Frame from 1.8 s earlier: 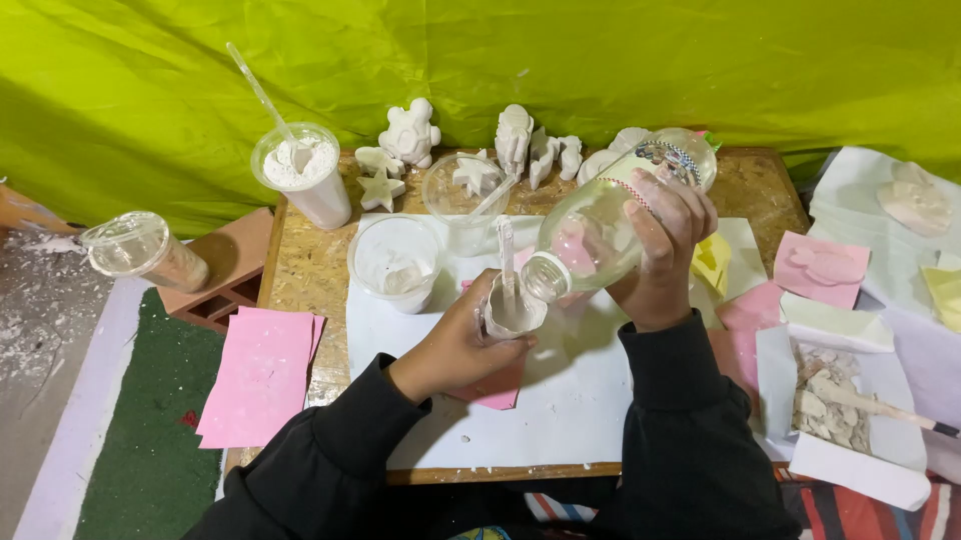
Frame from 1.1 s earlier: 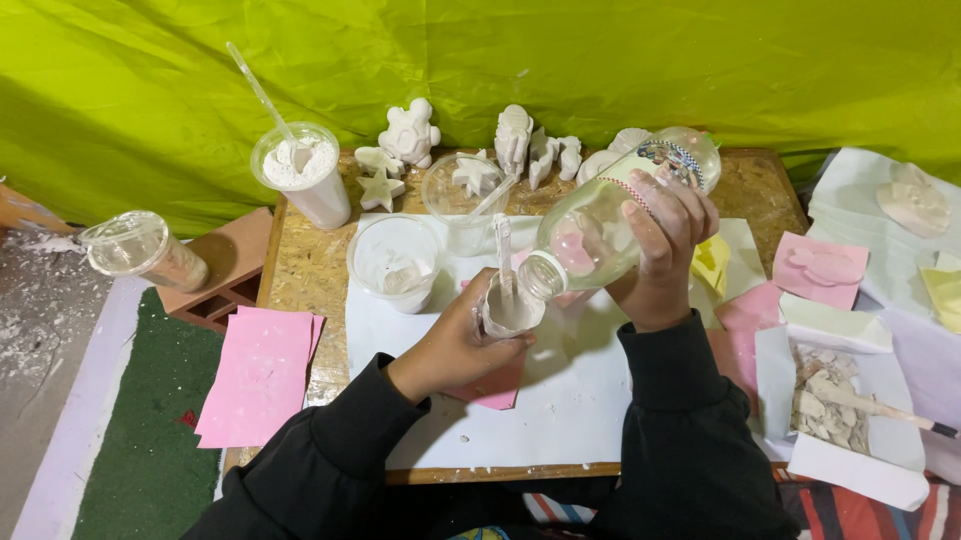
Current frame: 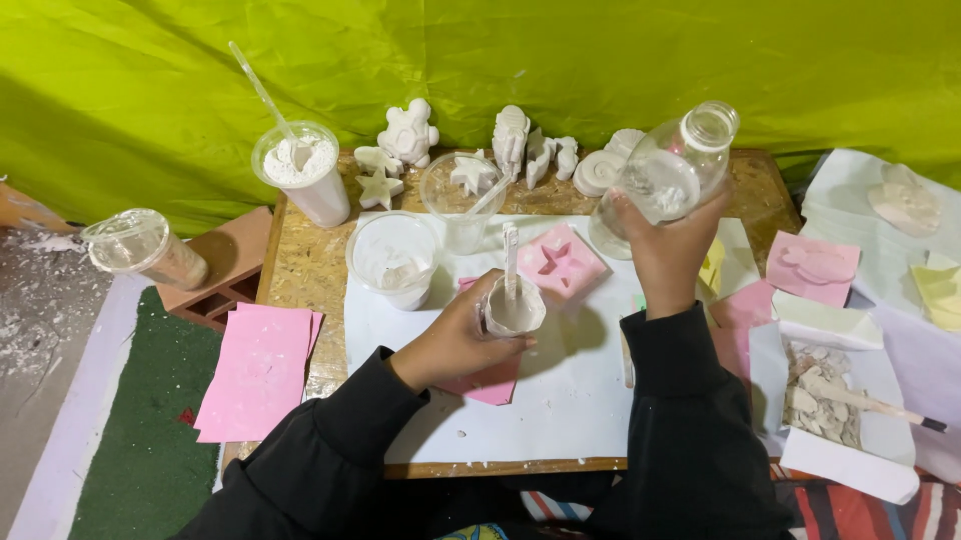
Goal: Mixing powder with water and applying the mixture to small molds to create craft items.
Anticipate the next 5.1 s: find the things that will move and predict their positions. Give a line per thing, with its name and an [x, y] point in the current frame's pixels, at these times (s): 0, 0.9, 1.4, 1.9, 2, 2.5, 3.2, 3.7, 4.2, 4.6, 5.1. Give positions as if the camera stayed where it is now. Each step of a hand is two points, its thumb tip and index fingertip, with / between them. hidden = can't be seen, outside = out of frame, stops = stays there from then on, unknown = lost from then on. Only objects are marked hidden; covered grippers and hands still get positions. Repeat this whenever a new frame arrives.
plaster-coated stirring spoon: [510, 262] [522, 296] [531, 292] [529, 307] [527, 311] [524, 299] [520, 293] [521, 306] [516, 297] [512, 310] [523, 300]
left hand: [528, 343]/[527, 290] [535, 356]/[543, 305] [537, 358]/[547, 306] [533, 344]/[534, 293] [527, 347]/[530, 300] [528, 344]/[531, 293] [526, 342]/[529, 298] [524, 345]/[528, 303] [542, 343]/[534, 294] [548, 350]/[540, 303] [547, 354]/[547, 299]
right hand: [617, 200]/[711, 162] [524, 301]/[538, 299] [526, 292]/[534, 283] [543, 285]/[527, 284] [535, 291]/[523, 294] [533, 285]/[523, 289] [527, 280]/[520, 283] [524, 298]/[517, 301] [522, 279]/[518, 286] [516, 291]/[513, 292] [526, 275]/[523, 277]

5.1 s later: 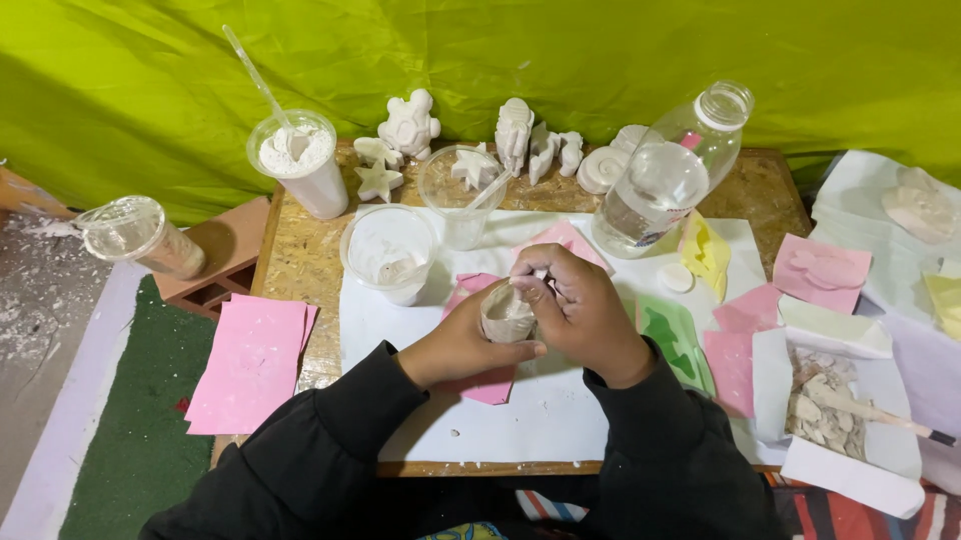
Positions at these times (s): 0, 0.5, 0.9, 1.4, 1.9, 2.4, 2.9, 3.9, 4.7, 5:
small mixing cup: [508, 315] [516, 334] [508, 330] [502, 318] [504, 325] [501, 324] [508, 319] [507, 316] [530, 322] [530, 322]
plaster-coated stirring spoon: [518, 297] [519, 302] [516, 305] [503, 299] [505, 316] [506, 314] [512, 305] [530, 287] [540, 286] [540, 287]
left hand: [542, 353]/[544, 296] [540, 364]/[548, 304] [534, 356]/[540, 300] [534, 347]/[531, 291] [542, 354]/[549, 305] [538, 359]/[544, 303] [538, 349]/[539, 296] [535, 353]/[531, 296] [492, 364]/[495, 292] [425, 374]/[424, 370]
right hand: [521, 272]/[517, 274] [521, 279]/[519, 284] [515, 283]/[513, 290] [510, 291]/[506, 294] [513, 300]/[502, 300] [505, 308]/[493, 305] [516, 290]/[504, 290] [517, 299]/[511, 266] [535, 298]/[529, 256] [537, 294]/[528, 261]

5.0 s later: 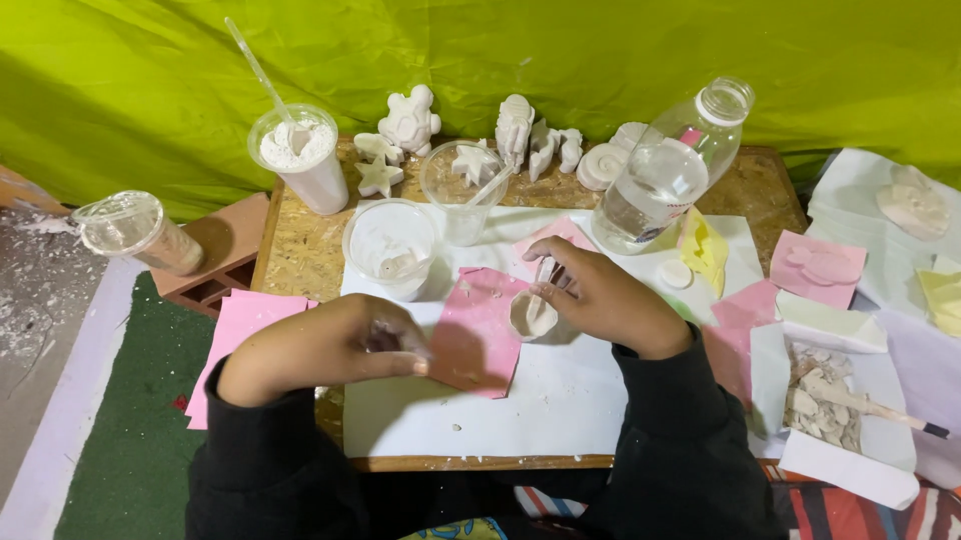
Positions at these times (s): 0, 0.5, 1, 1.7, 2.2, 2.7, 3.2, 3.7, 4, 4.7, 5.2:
clear plastic cup with a little powder: [392, 249] [389, 251] [426, 265] [447, 298] [454, 295] [457, 284] [466, 282] [463, 291] [438, 268] [451, 272] [474, 311]
clear plastic spoon: [402, 264] [402, 264] [455, 281] [474, 278] [473, 283] [474, 288] [483, 282] [537, 274] [593, 274] [580, 311] [489, 311]
left hand: [427, 367]/[426, 364] [408, 322]/[390, 216] [445, 309]/[431, 235] [449, 287]/[435, 238] [449, 281]/[435, 235] [458, 296]/[435, 239] [467, 306]/[443, 238] [470, 331]/[450, 239] [446, 313]/[423, 220] [452, 313]/[430, 226] [472, 334]/[478, 258]
right hand: [537, 289]/[529, 257] [546, 243]/[553, 213] [470, 318]/[465, 281] [492, 290]/[484, 266] [498, 307]/[490, 294] [505, 294]/[496, 290] [530, 272]/[505, 284] [637, 241]/[608, 253] [706, 238]/[674, 250] [641, 316]/[607, 306] [515, 339]/[501, 313]

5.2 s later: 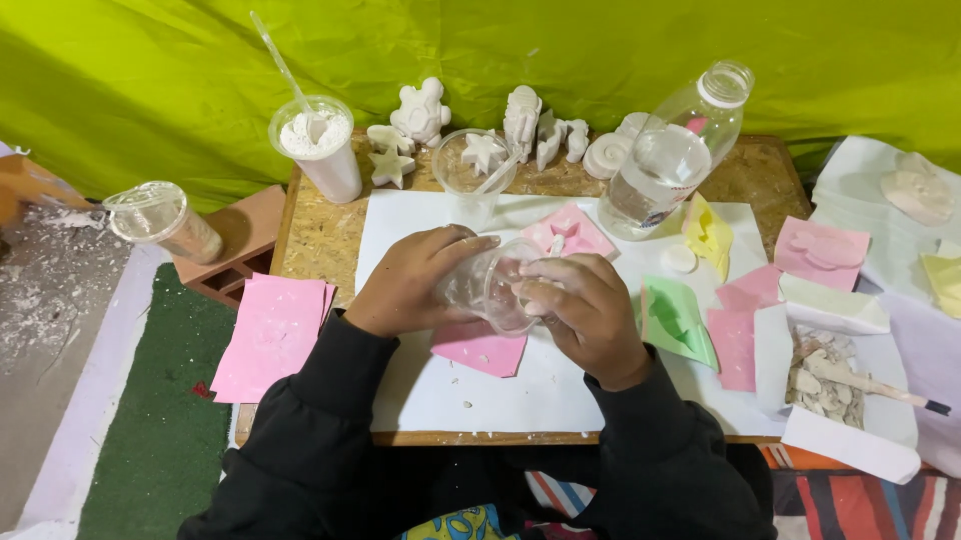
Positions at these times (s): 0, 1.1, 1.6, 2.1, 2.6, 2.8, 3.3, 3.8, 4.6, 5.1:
clear plastic cup with a little powder: [490, 283] [503, 282] [502, 278] [441, 237] [446, 234] [446, 237] [493, 284] [502, 287] [453, 238] [476, 258]
clear plastic spoon: [503, 285] [511, 279] [524, 275] [589, 261] [584, 280] [583, 284] [524, 286] [518, 282] [588, 277] [441, 237]
left hand: [485, 313]/[492, 239] [495, 309]/[499, 233] [499, 315]/[494, 230] [445, 287]/[428, 190] [449, 283]/[426, 196] [451, 288]/[429, 198] [487, 317]/[494, 240] [490, 324]/[495, 242] [460, 287]/[452, 193] [482, 301]/[482, 220]
right hand: [528, 310]/[515, 287] [572, 257]/[542, 275] [619, 232]/[589, 250] [690, 221]/[658, 233] [620, 272]/[614, 265] [626, 293]/[618, 279] [553, 307]/[550, 285] [607, 246]/[579, 262] [629, 272]/[631, 267] [568, 288]/[569, 243]

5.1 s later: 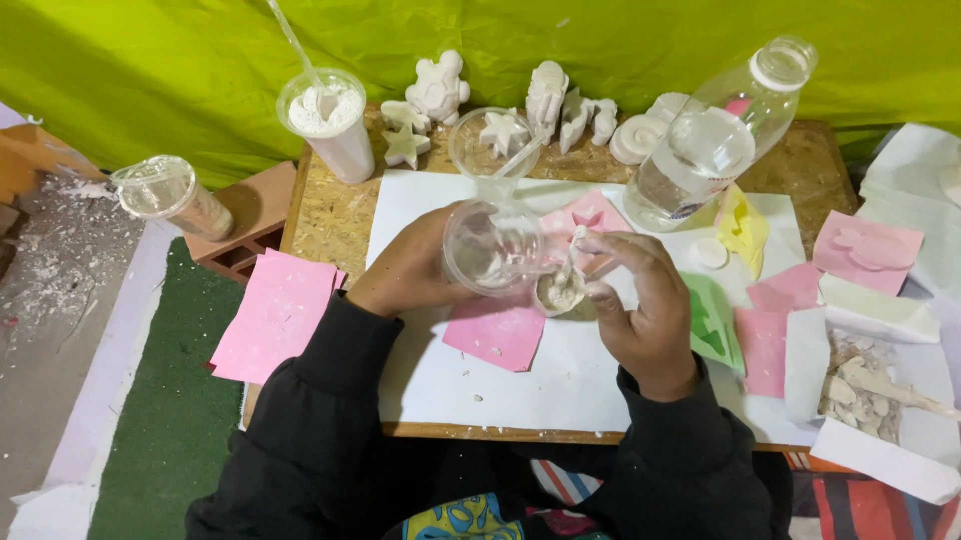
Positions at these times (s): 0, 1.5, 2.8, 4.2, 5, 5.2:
small mixing cup: [559, 291] [559, 293] [534, 301] [544, 302] [552, 306] [552, 306]
plaster-coated stirring spoon: [572, 256] [576, 280] [545, 298] [565, 263] stops
clear plastic cup with a little powder: [491, 249] [444, 208] stops
left hand: [496, 295]/[499, 209] [549, 340]/[553, 247] [561, 337]/[560, 300] [559, 344]/[563, 288] [430, 268]/[391, 207] [465, 263]/[420, 176]
right hand: [591, 289]/[594, 239] [573, 276]/[570, 250] [553, 297]/[554, 285] [567, 270]/[576, 247] [572, 255]/[583, 242] [581, 247]/[591, 234]

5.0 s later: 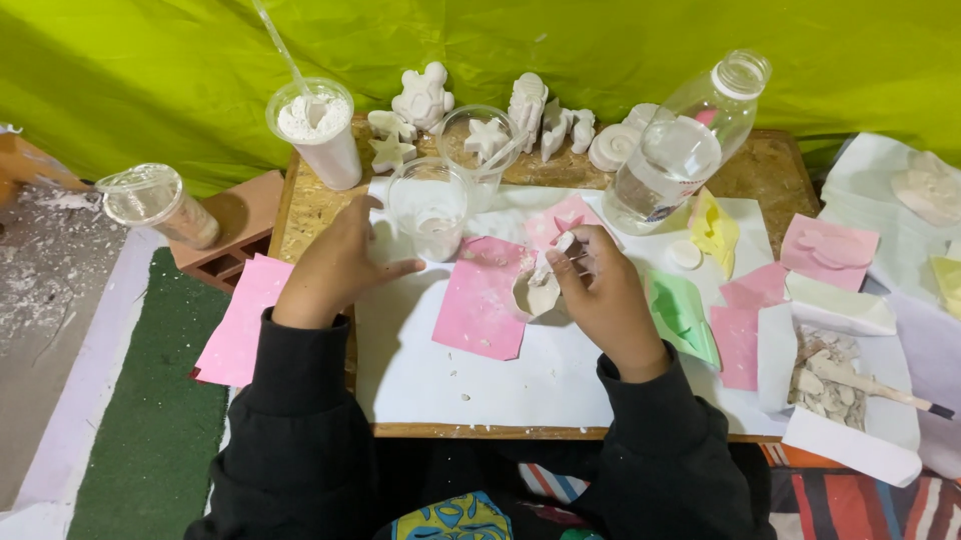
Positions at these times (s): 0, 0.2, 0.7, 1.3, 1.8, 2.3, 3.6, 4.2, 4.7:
clear plastic cup with a little powder: [429, 210] [428, 209] [452, 217] [513, 259] [516, 268] [517, 266] [531, 274] stops
clear plastic spoon: [440, 226] [457, 234] [500, 251] [548, 271] [574, 274] stops
left hand: [418, 268]/[379, 210] [452, 262]/[407, 180] [466, 254]/[433, 181] [477, 248]/[505, 219] [468, 241]/[518, 228] [480, 247]/[519, 235] [491, 254]/[526, 252] stops
right hand: [554, 253]/[565, 241] [563, 245]/[572, 233] [583, 241]/[608, 221] [576, 288]/[571, 282] [612, 284]/[612, 280] [616, 279]/[617, 275] [611, 281]/[607, 274] [620, 276]/[615, 272] [611, 277]/[607, 270]

